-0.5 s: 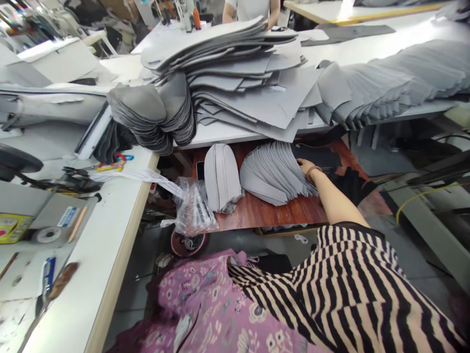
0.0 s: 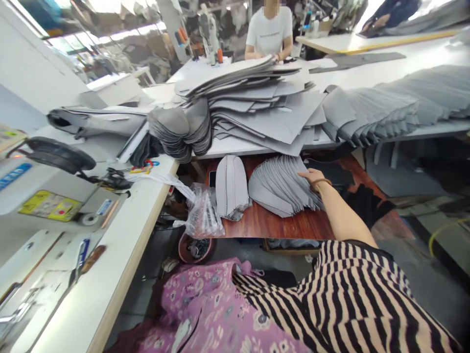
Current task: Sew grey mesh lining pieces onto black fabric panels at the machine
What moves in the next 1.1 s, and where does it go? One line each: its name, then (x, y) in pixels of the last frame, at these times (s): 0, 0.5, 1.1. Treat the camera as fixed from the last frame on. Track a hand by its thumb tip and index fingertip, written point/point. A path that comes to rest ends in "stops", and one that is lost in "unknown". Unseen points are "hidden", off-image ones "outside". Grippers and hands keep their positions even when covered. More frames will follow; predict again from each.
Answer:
curved grey lining piece with black reverse: hidden (328, 130) outside
right hand: (299, 166)/(300, 172) (343, 128)/(345, 137) outside

